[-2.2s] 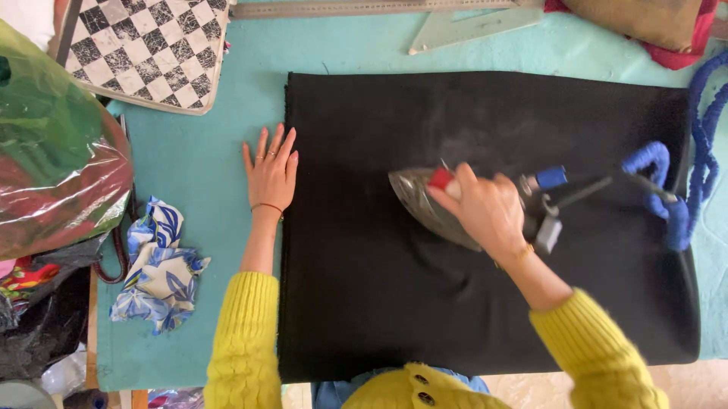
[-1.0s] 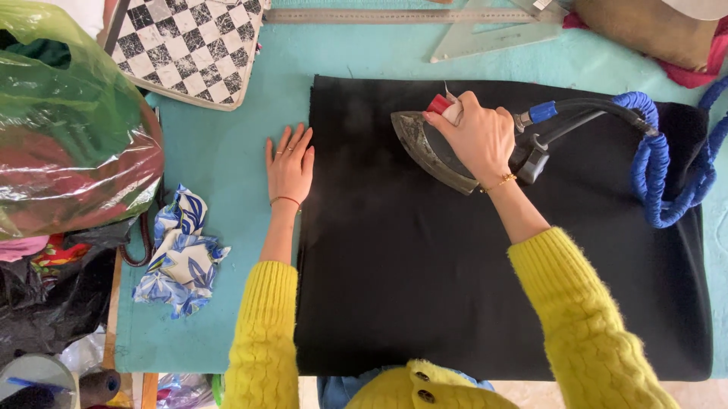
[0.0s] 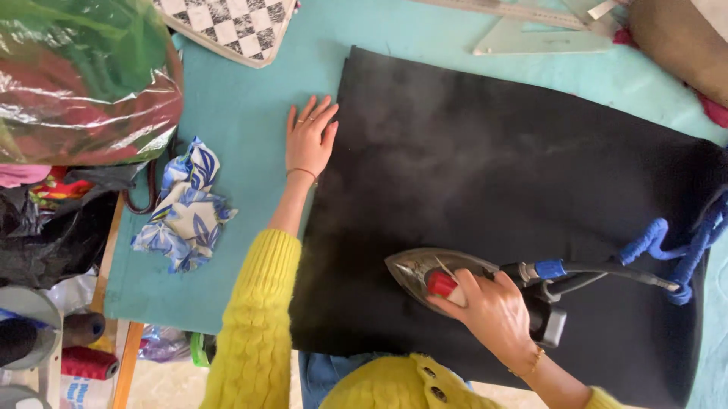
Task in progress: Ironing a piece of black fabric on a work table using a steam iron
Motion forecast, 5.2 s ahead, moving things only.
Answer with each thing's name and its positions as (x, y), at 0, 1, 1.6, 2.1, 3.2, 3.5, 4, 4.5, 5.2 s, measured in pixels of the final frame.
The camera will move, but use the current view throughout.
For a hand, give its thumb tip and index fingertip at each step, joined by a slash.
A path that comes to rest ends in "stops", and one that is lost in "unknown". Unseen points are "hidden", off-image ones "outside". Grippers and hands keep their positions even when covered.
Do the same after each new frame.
steam iron with red handle and blue hose: (461, 290) (409, 197) (417, 287) (394, 276) (384, 252) (414, 288) (381, 186) (380, 165) (420, 262)
left hand: (334, 122)/(338, 106) (274, 190)/(266, 170) (273, 189)/(265, 170) (273, 190)/(264, 170) (299, 257)/(283, 237) (318, 260)/(292, 238) (324, 263)/(294, 239) stops
right hand: (431, 298)/(465, 285) (378, 192)/(409, 172) (385, 310)/(410, 274) (360, 292)/(387, 271) (352, 263)/(378, 242) (382, 302)/(412, 286) (349, 175)/(379, 163) (343, 150)/(379, 136) (387, 275)/(418, 257)

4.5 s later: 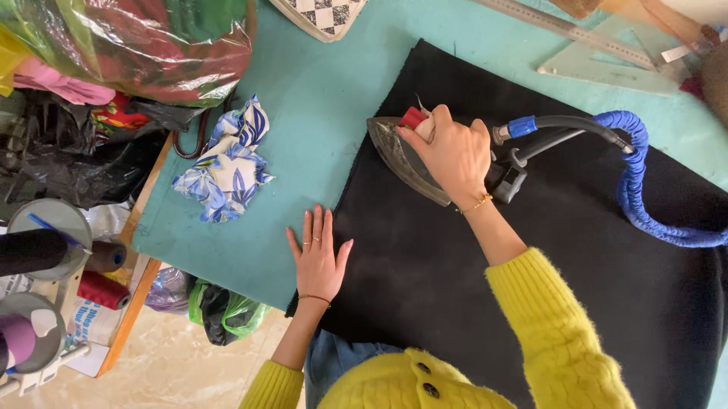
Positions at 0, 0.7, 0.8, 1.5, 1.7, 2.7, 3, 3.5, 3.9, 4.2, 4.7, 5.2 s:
steam iron with red handle and blue hose: (432, 157) (453, 259) (461, 273) (459, 124) (459, 117) (460, 185) (477, 259) (485, 168) (484, 106) (484, 131) (496, 268) (497, 275)
left hand: (352, 241)/(329, 211) (356, 241)/(330, 210) (366, 241)/(341, 210) (382, 249)/(364, 214) (381, 248)/(363, 213) (381, 247)/(365, 215) (379, 245)/(365, 215) (378, 245)/(365, 215) (378, 246)/(365, 215) (378, 246)/(365, 214) (391, 120)/(376, 97) (441, 61)/(431, 60)
right hand: (399, 135)/(438, 129) (417, 265)/(452, 255) (427, 275)/(466, 278) (430, 89)/(468, 94) (433, 74)/(471, 84) (429, 168)/(463, 167) (442, 260)/(476, 255) (455, 141)/(498, 140) (460, 63)/(497, 76) (459, 95)/(492, 98) (461, 270)/(496, 264) (459, 281)/(497, 271)

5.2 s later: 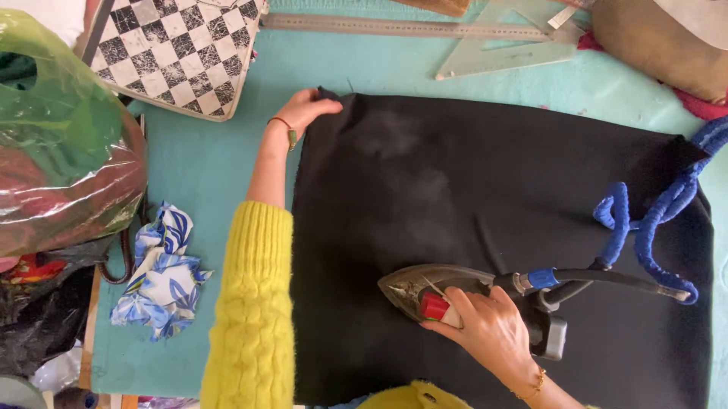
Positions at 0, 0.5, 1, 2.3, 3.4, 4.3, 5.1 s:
steam iron with red handle and blue hose: (458, 307) (441, 268) (393, 151) (434, 254) (500, 167) (508, 168) (620, 359)
left hand: (340, 106)/(331, 107) (328, 100)/(319, 85) (307, 112)/(292, 101) (342, 251)/(314, 222) (409, 300)/(394, 260) (454, 368)/(453, 334) (530, 380)/(525, 365)
right hand: (424, 324)/(457, 303) (405, 279)/(434, 259) (354, 129)/(388, 120) (404, 255)/(430, 235) (471, 136)/(510, 137) (473, 147)/(509, 135) (579, 358)/(622, 352)

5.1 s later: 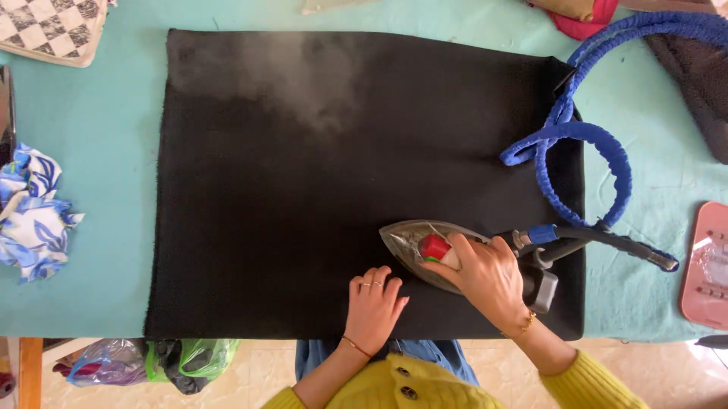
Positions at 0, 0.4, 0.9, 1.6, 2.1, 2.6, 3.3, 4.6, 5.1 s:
steam iron with red handle and blue hose: (457, 259) (460, 167) (448, 96) (503, 257) (522, 173) (526, 117) (534, 287) (530, 180) (528, 173)
left hand: (405, 300)/(397, 285) (416, 287)/(409, 272) (426, 288)/(416, 250) (449, 298)/(445, 299) (444, 295)/(450, 282) (445, 299)/(454, 270) (443, 291)/(441, 265) (438, 285)/(427, 246) (437, 285)/(427, 245)
right hand: (424, 264)/(458, 252) (425, 151)/(463, 142) (413, 72)/(451, 59) (475, 259)/(515, 250) (501, 153)/(543, 142) (504, 92)/(544, 84) (506, 315)/(531, 282) (510, 169)/(546, 157) (504, 154)/(544, 149)

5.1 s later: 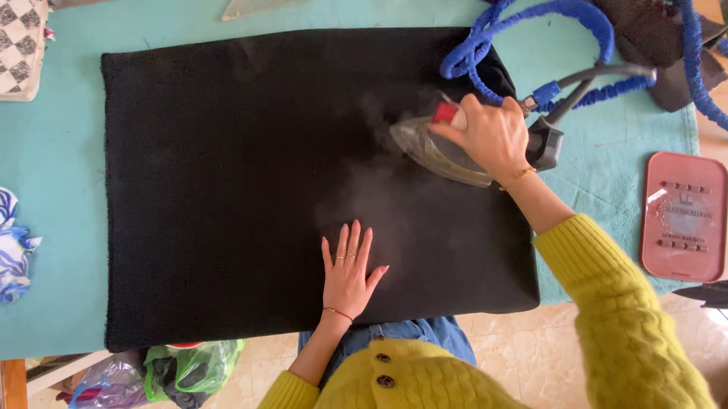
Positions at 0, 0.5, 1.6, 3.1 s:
steam iron with red handle and blue hose: (464, 145) (462, 119) (437, 131) (452, 188)
left hand: (388, 267)/(371, 228) (387, 266)/(369, 229) (387, 265)/(365, 226) (373, 253)/(348, 218)
right hand: (430, 129)/(469, 119) (432, 92)/(469, 87) (402, 99)/(442, 92) (467, 103)/(482, 99)

